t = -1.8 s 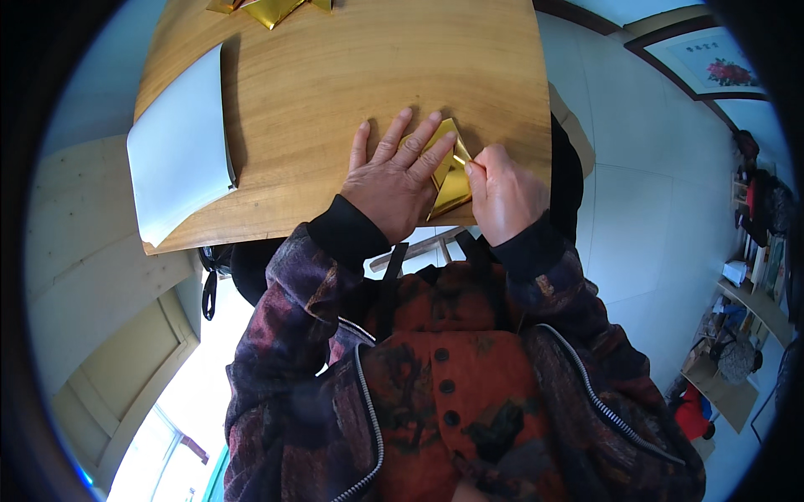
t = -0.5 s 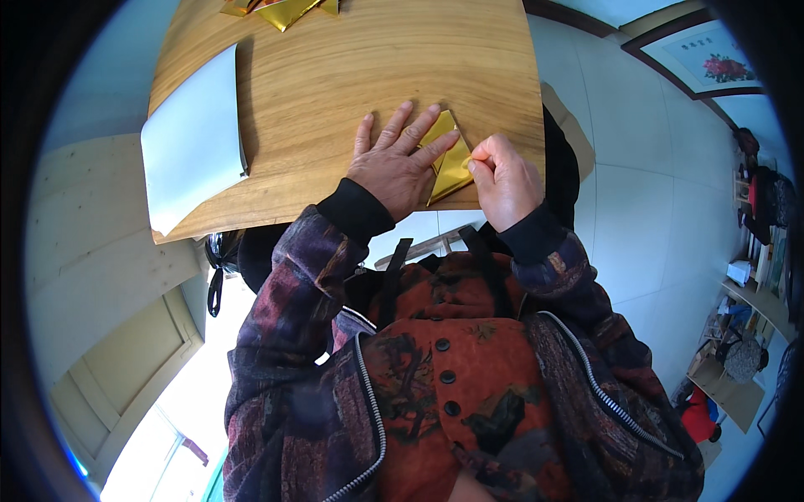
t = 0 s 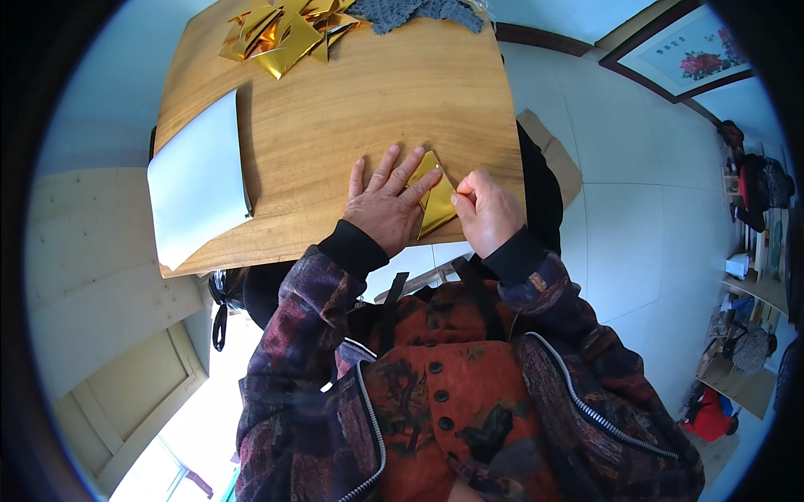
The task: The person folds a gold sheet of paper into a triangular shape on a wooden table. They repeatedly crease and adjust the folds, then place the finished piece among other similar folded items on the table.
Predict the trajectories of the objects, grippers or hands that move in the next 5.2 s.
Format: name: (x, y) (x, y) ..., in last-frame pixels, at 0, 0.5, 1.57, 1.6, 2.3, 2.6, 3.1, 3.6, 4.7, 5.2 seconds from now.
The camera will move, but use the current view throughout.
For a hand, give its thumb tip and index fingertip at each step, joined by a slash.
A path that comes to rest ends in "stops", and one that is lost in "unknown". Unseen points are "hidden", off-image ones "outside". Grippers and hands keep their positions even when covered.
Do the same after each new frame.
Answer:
folded gold paper: (435, 197) (434, 191) (434, 193) (435, 191) (432, 189) (434, 202) (448, 230) (437, 250) (436, 245) (434, 236)
right hand: (455, 197)/(464, 194) (446, 217)/(456, 191) (451, 273)/(445, 238) (452, 269)/(446, 234) (452, 248)/(435, 214) (472, 251)/(474, 224) (468, 227)/(475, 222) (470, 245)/(469, 239) (455, 241)/(463, 255) (449, 215)/(453, 206)

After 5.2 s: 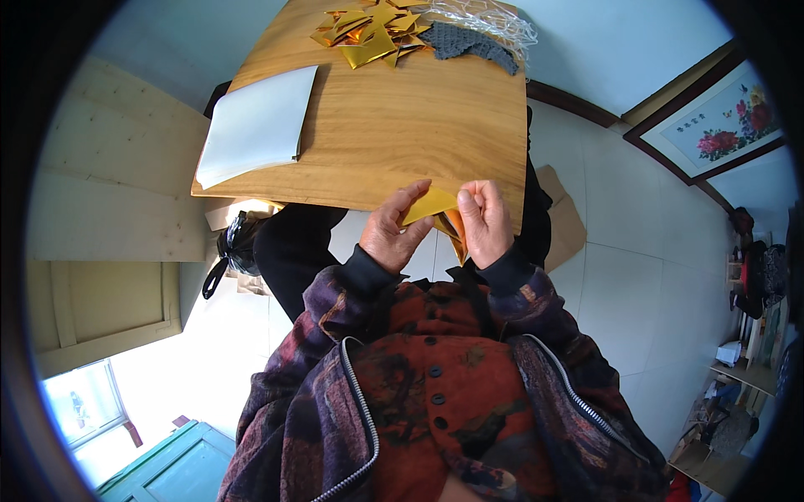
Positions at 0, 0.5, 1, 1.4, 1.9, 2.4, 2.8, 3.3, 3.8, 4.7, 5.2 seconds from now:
folded gold paper: (442, 211) (431, 179) (436, 168) (436, 172) (444, 172) (433, 171) (443, 168) (438, 174) (439, 187) (435, 181) (437, 189)
left hand: (431, 223)/(426, 184) (420, 191)/(412, 156) (426, 197)/(418, 153) (434, 203)/(438, 162) (434, 200)/(440, 164) (435, 200)/(437, 165) (432, 198)/(435, 164) (434, 203)/(437, 167) (422, 230)/(430, 176) (406, 217)/(427, 175) (406, 218)/(431, 182)
right hand: (458, 195)/(463, 192) (455, 172)/(465, 168) (440, 203)/(460, 158) (430, 221)/(455, 161) (459, 193)/(483, 154) (426, 221)/(444, 161) (440, 246)/(462, 189) (429, 205)/(451, 155) (461, 228)/(481, 179) (444, 266)/(443, 259) (429, 307)/(426, 305)

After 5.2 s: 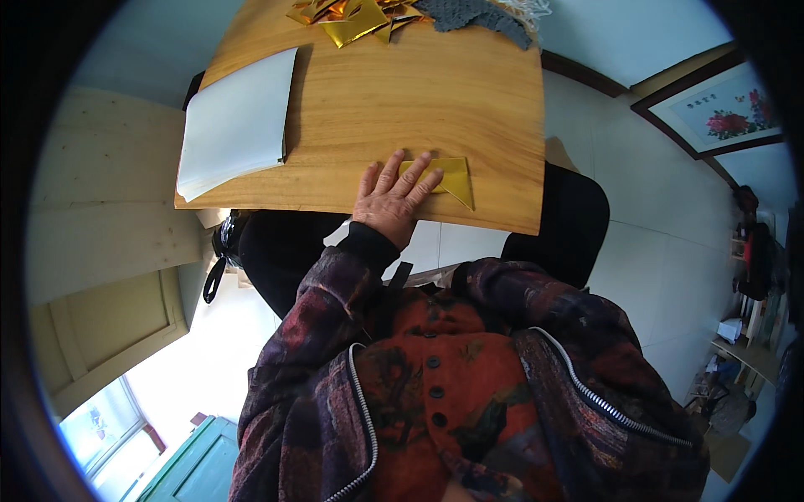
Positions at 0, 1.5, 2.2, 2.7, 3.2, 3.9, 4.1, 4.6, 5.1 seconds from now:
folded gold paper: (443, 178) (442, 177) outside stops
left hand: (411, 212)/(437, 173) (434, 226)/(437, 175) (376, 64)/(387, 39) (291, 171)/(256, 139) (300, 169)/(263, 132) (296, 166)/(290, 144) (342, 170)/(342, 152) (285, 174)/(287, 134) (272, 174)/(277, 140)
right hand: (437, 295)/(434, 291) (459, 237)/(455, 217) (490, 192)/(487, 170) (492, 186)/(490, 168) unknown

